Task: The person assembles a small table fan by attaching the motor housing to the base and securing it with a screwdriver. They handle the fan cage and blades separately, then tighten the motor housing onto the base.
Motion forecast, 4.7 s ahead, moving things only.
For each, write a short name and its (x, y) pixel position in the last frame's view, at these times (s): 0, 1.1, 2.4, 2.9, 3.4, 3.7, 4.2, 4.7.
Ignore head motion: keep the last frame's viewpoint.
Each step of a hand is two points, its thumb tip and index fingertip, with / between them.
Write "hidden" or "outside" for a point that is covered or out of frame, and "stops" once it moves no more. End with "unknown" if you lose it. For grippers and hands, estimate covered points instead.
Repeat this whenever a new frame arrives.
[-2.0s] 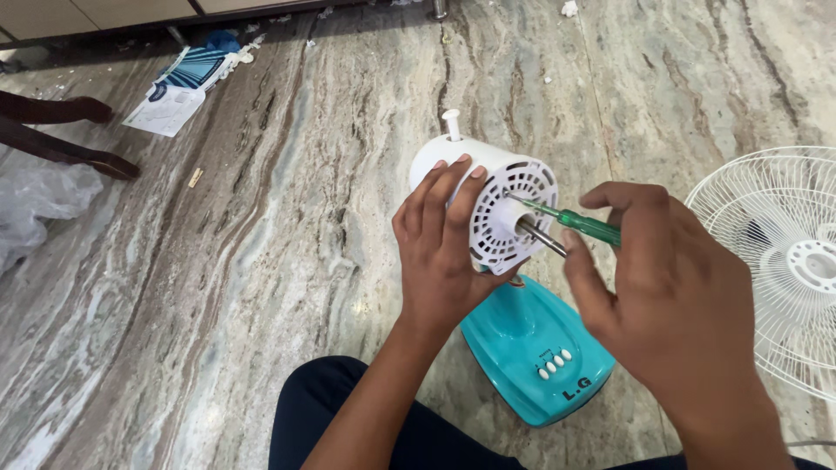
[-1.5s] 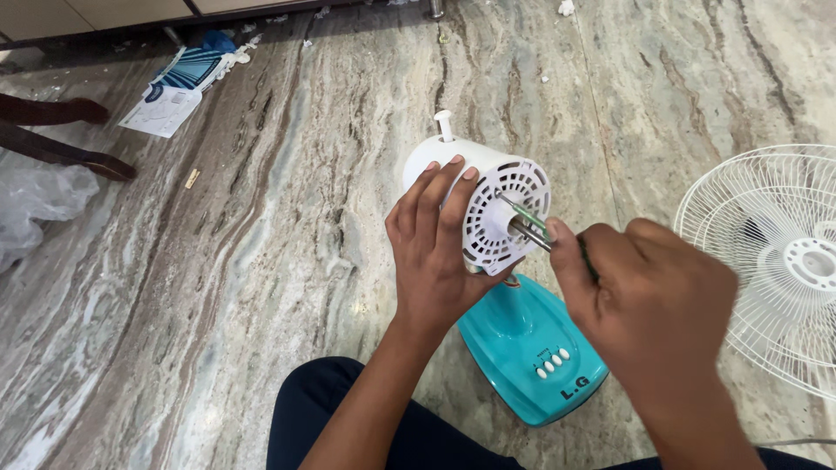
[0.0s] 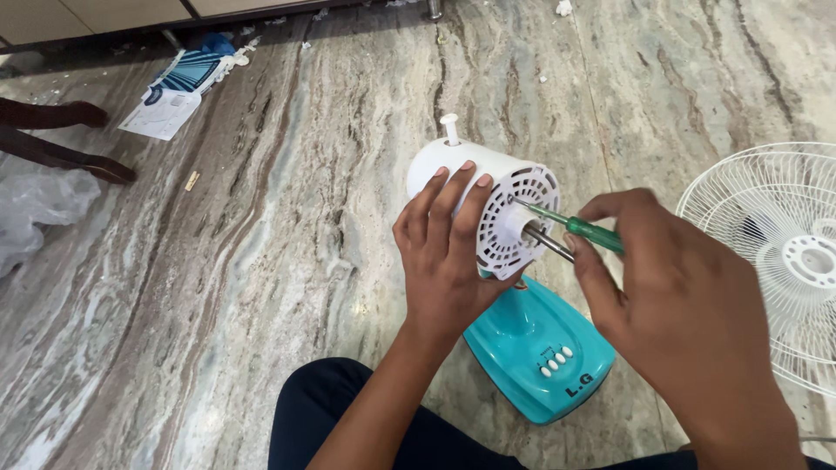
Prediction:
table fan body with white motor and teal base: (508, 270) (504, 271) (506, 271) (500, 263) (496, 252) (494, 258) (499, 258) (502, 260)
green screwdriver: (575, 225) (555, 233) (711, 189) (624, 239) (603, 248) (606, 249) (616, 248) (597, 256)
small metal screw: (512, 198) (503, 195) (501, 195) (486, 179) (484, 177) (468, 177) (464, 178) (474, 179)
left hand: (532, 262)/(484, 180) (523, 258)/(473, 165) (521, 265)/(477, 170) (516, 243)/(460, 156) (512, 239)/(457, 152) (505, 248)/(439, 153) (505, 247)/(436, 155) (511, 250)/(446, 156)
right hand: (574, 239)/(600, 222) (552, 237)/(576, 240) (681, 191)/(695, 185) (611, 243)/(612, 235) (595, 252)/(600, 243) (601, 256)/(605, 248) (615, 259)/(621, 241) (588, 259)/(593, 255)

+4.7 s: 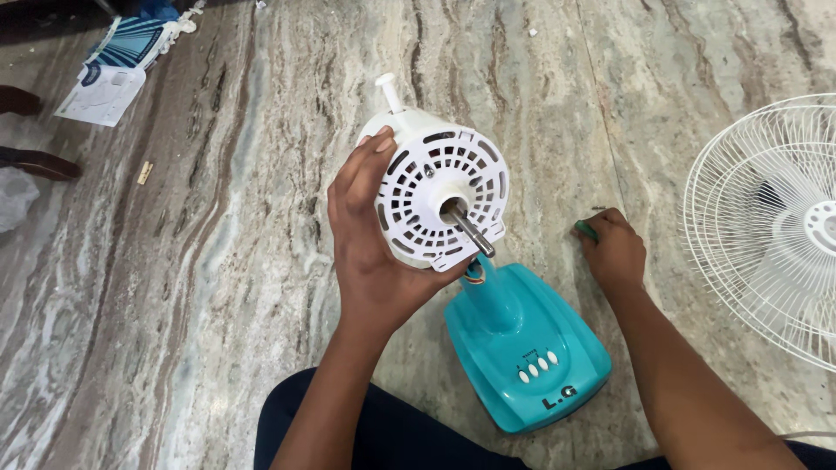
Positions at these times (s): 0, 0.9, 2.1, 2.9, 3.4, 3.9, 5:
green screwdriver: (587, 230) (587, 198) (540, 181) (565, 180) (541, 192) (523, 204) (533, 182)
small metal screw: (428, 171) (408, 163) (407, 172) (411, 175) (411, 173) (413, 176) (429, 186)
small metal screw: hidden hidden (472, 176) (496, 162) (468, 182) (458, 185) (472, 185)
left hand: (482, 247)/(389, 149) (467, 242)/(365, 143) (473, 237)/(363, 154) (473, 239)/(368, 156) (472, 239)/(366, 155) (472, 240)/(369, 156) (488, 249)/(388, 168)
right hand: (578, 234)/(582, 228) (569, 199)/(575, 200) (485, 183)/(482, 166) (494, 165)/(497, 157) (475, 195)/(474, 176) (467, 200)/(469, 178) (479, 198)/(467, 145)

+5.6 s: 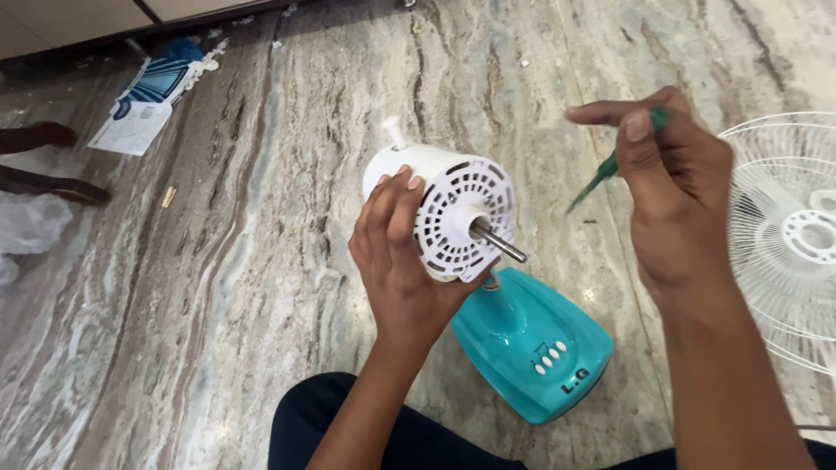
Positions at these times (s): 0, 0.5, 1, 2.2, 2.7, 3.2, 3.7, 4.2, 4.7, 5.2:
table fan body with white motor and teal base: (481, 272) (493, 271) (491, 270) (492, 271) (495, 268) (497, 270) (491, 266) (496, 271) stops
green screwdriver: (614, 162) (608, 200) (577, 211) (567, 213) (574, 207) (573, 209) (557, 213) (566, 216) (561, 216) (576, 221)
small metal screw: (453, 196) (466, 191) (456, 188) (465, 195) (466, 192) (474, 195) (457, 187) (472, 196) (476, 194) (479, 192)
small metal screw: (492, 198) (500, 194) (498, 194) (503, 197) (504, 193) (507, 195) (495, 191) (506, 198) stops
left hand: (503, 251)/(416, 183) (519, 251)/(428, 182) (511, 240)/(420, 179) (517, 248)/(430, 186) (521, 248)/(433, 184) (517, 243)/(443, 187) (510, 237)/(426, 177) (522, 253)/(441, 187) (524, 252)/(447, 187) (522, 253)/(449, 184)
right hand: (623, 127)/(591, 128) (606, 209)/(608, 184) (579, 224)/(578, 199) (562, 224)/(574, 206) (566, 220)/(581, 199) (566, 221)/(590, 210) (556, 225)/(568, 203) (570, 219)/(579, 212) (567, 235)/(563, 212) (562, 240)/(565, 217)

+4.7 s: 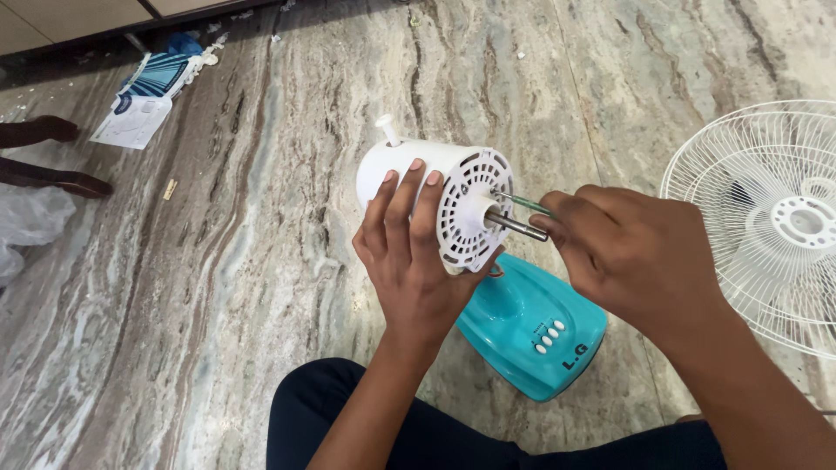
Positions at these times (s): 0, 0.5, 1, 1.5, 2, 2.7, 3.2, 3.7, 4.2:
green screwdriver: (546, 210) (560, 215) (540, 208) (556, 210) (536, 207) (545, 208) (535, 204) (545, 204) (639, 187)
left hand: (511, 246)/(435, 182) (509, 247)/(437, 179) (508, 243)/(440, 184) (508, 240)/(437, 180) (508, 244)/(442, 182) (507, 241)/(437, 171) (508, 245)/(441, 178) (509, 248)/(445, 176) (517, 254)/(466, 197)
right hand: (551, 229)/(548, 206) (547, 234)/(550, 212) (538, 225)/(544, 210) (543, 226)/(544, 202) (539, 225)/(543, 207) (547, 224)/(544, 198) (541, 223)/(539, 209) (541, 204)/(532, 210) (615, 187)/(616, 187)

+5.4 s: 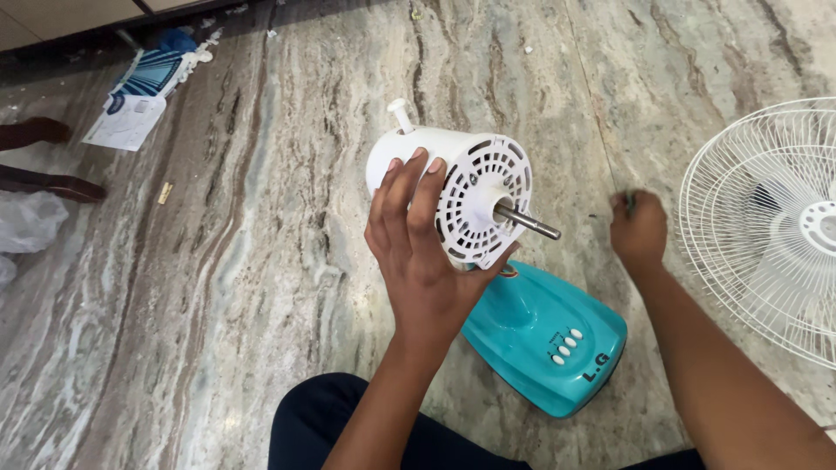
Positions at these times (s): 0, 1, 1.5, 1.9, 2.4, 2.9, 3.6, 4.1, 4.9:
table fan body with white motor and teal base: (496, 261) (491, 272) (488, 291) (498, 287) (533, 319) (530, 317) (517, 320) stops
green screwdriver: (630, 201) (688, 118) (638, 316) (515, 340) (500, 324) (501, 321) (480, 296) (465, 290) (468, 290)
small metal screw: (473, 179) (468, 186) (453, 220) (407, 212) (452, 226) (448, 221) hidden hidden hidden
small metal screw: (507, 181) (505, 187) (492, 221) (446, 208) (491, 226) (485, 221) hidden hidden hidden
small metal screw: (614, 200) (623, 157) (524, 297) (414, 327) (392, 303) (360, 314) (255, 332) (234, 333) (215, 334)
left hand: (521, 236)/(435, 169) (507, 260)/(442, 151) (515, 288)/(414, 208) (492, 265)/(368, 209) (504, 286)/(417, 223) (502, 275)/(413, 220) (484, 266)/(415, 222) (488, 270)/(417, 224) (492, 269)/(419, 224)
right hand: (614, 192)/(625, 198) (585, 150)/(591, 127) (549, 308)/(549, 290) (462, 329)/(465, 316) (463, 305)/(463, 284) (470, 300)/(467, 280) (457, 286)/(456, 265) (463, 291)/(449, 265) (479, 294)/(453, 264)

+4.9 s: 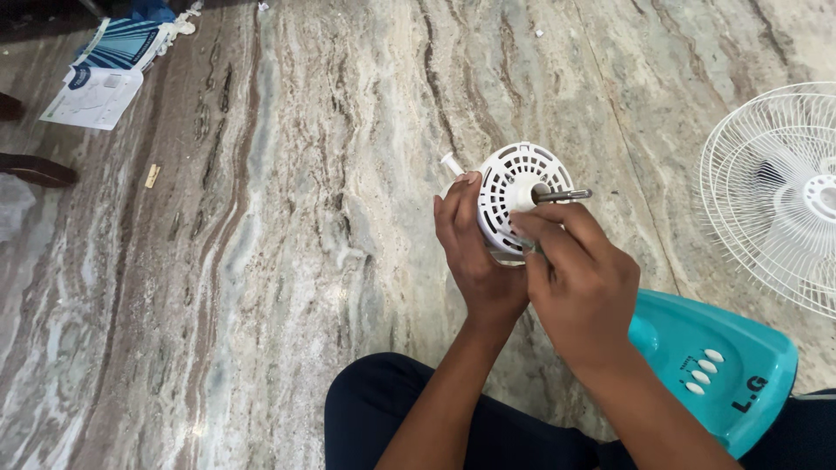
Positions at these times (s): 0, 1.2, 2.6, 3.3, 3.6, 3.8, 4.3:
green screwdriver: (529, 243) (587, 237) (545, 206) (530, 208) stops
small metal screw: (512, 219) (502, 212) (509, 202) (502, 211) stops
left hand: (541, 225)/(475, 181) (565, 229)/(471, 173) (563, 230)/(469, 173) (564, 229)/(469, 174) (566, 230)/(469, 175) (565, 230)/(468, 174) (554, 230)/(469, 174)
right hand: (537, 247)/(517, 218) (589, 259)/(579, 231) (570, 230)/(556, 209) (575, 227)/(542, 211) (572, 220)/(539, 205) (570, 220)/(535, 208) (542, 218)/(549, 200)

